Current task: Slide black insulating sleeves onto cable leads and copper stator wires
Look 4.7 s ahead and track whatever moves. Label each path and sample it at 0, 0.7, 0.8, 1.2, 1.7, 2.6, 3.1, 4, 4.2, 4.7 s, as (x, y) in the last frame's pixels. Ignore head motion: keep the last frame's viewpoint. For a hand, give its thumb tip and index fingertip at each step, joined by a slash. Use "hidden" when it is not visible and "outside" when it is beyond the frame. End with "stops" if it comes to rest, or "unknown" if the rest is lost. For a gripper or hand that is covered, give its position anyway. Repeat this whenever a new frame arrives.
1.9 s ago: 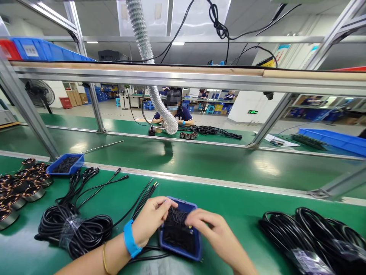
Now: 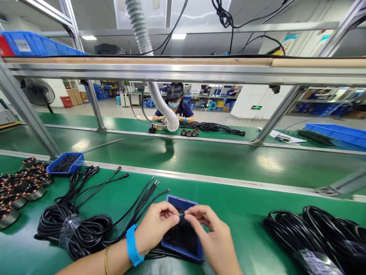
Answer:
bunch of black cables with stripped leads: (146, 196) (146, 196) (146, 196) (146, 196) (146, 196) (151, 192) (150, 183) (174, 212) (173, 211) (175, 202)
left hand: (182, 219)/(179, 220) (185, 220)/(178, 220) (185, 218)/(179, 219) (185, 221)/(178, 222) (182, 219)/(177, 218) (148, 211)/(145, 195) (155, 195)/(149, 196) (176, 225)/(173, 218) (188, 221)/(179, 217) (187, 208)/(181, 211)
right hand: (187, 214)/(189, 213) (186, 212)/(186, 211) (185, 212)/(185, 211) (189, 212)/(186, 209) (184, 213)/(178, 214) unknown

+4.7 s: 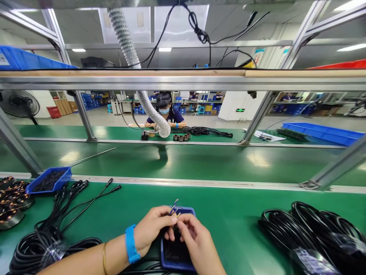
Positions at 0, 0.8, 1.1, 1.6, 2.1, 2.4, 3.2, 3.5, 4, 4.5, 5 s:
left hand: (182, 220)/(177, 224) (178, 226)/(174, 226) (178, 227)/(175, 228) (179, 227)/(176, 229) (180, 223)/(175, 226) (182, 229)/(176, 229) (175, 231)/(176, 221) (177, 226)/(175, 215) (172, 233)/(173, 221) (181, 222)/(178, 225) (178, 225)/(173, 224)
right hand: (179, 220)/(177, 225) (190, 224)/(192, 222) (190, 225)/(192, 224) (189, 225)/(192, 228) (186, 222)/(186, 219) (185, 221)/(185, 217) (180, 224)/(179, 227) (177, 230)/(177, 237) (178, 240)/(168, 232) (180, 222)/(176, 227) (189, 222)/(185, 224)

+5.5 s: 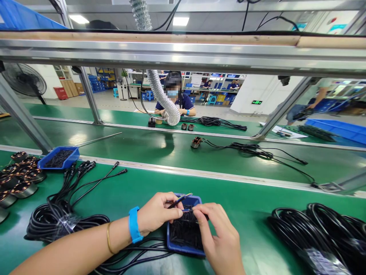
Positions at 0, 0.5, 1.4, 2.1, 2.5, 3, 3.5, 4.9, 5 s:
left hand: (186, 214)/(182, 212) (185, 209)/(180, 210) (186, 216)/(183, 215) (187, 215)/(182, 214) (188, 215)/(182, 214) (187, 215)/(182, 215) (187, 215)/(182, 216) (189, 222)/(176, 211) (189, 220)/(175, 210)
right hand: (198, 213)/(193, 214) (197, 212)/(192, 216) (198, 212)/(191, 212) (197, 210)/(191, 211) (194, 210)/(185, 206) (202, 213)/(191, 207) (201, 212)/(195, 211) (187, 216)/(182, 215) (187, 217)/(183, 212)

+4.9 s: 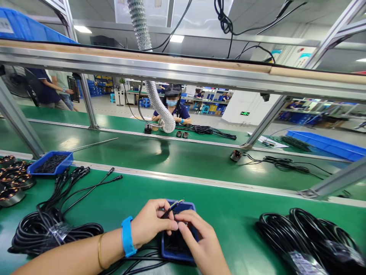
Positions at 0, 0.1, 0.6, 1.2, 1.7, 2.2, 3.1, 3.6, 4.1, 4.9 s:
bunch of black cables with stripped leads: (169, 212) (167, 209) (151, 188) (150, 193) (165, 211) (164, 211) (165, 212) (164, 211) (163, 211) (161, 210)
left hand: (183, 227)/(170, 218) (183, 226)/(169, 217) (162, 192)/(160, 190) (161, 203)/(158, 198) (175, 231)/(167, 223) (173, 231)/(169, 224) (173, 230)/(169, 224) (173, 228)/(169, 223) (173, 239)/(165, 226) (174, 236)/(164, 222)
right hand: (180, 222)/(176, 221) (181, 223)/(177, 218) (180, 224)/(177, 223) (185, 217)/(181, 220) (180, 219)/(176, 221) (182, 218)/(178, 223) (176, 218)/(169, 221) (176, 222)/(168, 216) (178, 218)/(179, 209) (175, 221)/(174, 224)

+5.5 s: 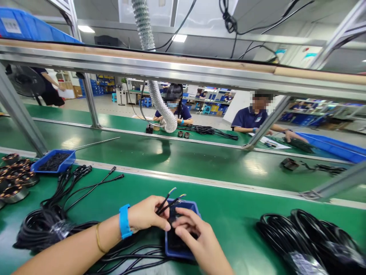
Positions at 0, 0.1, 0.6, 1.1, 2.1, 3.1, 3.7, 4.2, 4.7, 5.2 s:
bunch of black cables with stripped leads: (163, 207) (158, 200) (168, 204) (174, 205) (176, 212) (175, 211) (175, 212) (173, 211) (170, 213) (167, 199)
left hand: (173, 233)/(164, 215) (173, 214)/(166, 209) (180, 196)/(183, 208) (184, 215)/(176, 215) (184, 222)/(178, 221) (183, 220)/(177, 219) (184, 223)/(178, 222) (180, 221)/(174, 214) (181, 226)/(171, 215) (178, 203)/(170, 200)
right hand: (174, 221)/(170, 218) (178, 222)/(176, 219) (181, 222)/(175, 222) (190, 212)/(186, 216) (189, 212)/(185, 218) (191, 212)/(188, 205) (188, 214)/(187, 210) (183, 219)/(180, 219) (178, 220)/(175, 223) (180, 225)/(177, 221)

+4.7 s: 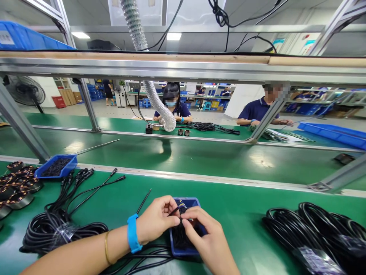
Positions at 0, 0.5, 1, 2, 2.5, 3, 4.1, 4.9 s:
bunch of black cables with stripped leads: (174, 212) (170, 198) (178, 213) (183, 218) (183, 218) (181, 214) (181, 217) (179, 220)
left hand: (186, 225)/(175, 213) (181, 202)/(173, 199) (190, 215)/(181, 213) (193, 223)/(182, 220) (192, 225)/(182, 221) (190, 218)/(185, 215) (190, 222)/(182, 220) (182, 228)/(181, 215)
right hand: (182, 219)/(179, 221) (186, 224)/(183, 220) (187, 216)/(182, 217) (193, 212)/(192, 215) (193, 212)/(192, 216) (196, 210)/(188, 214) (195, 213)/(191, 214) (184, 218)/(182, 218)

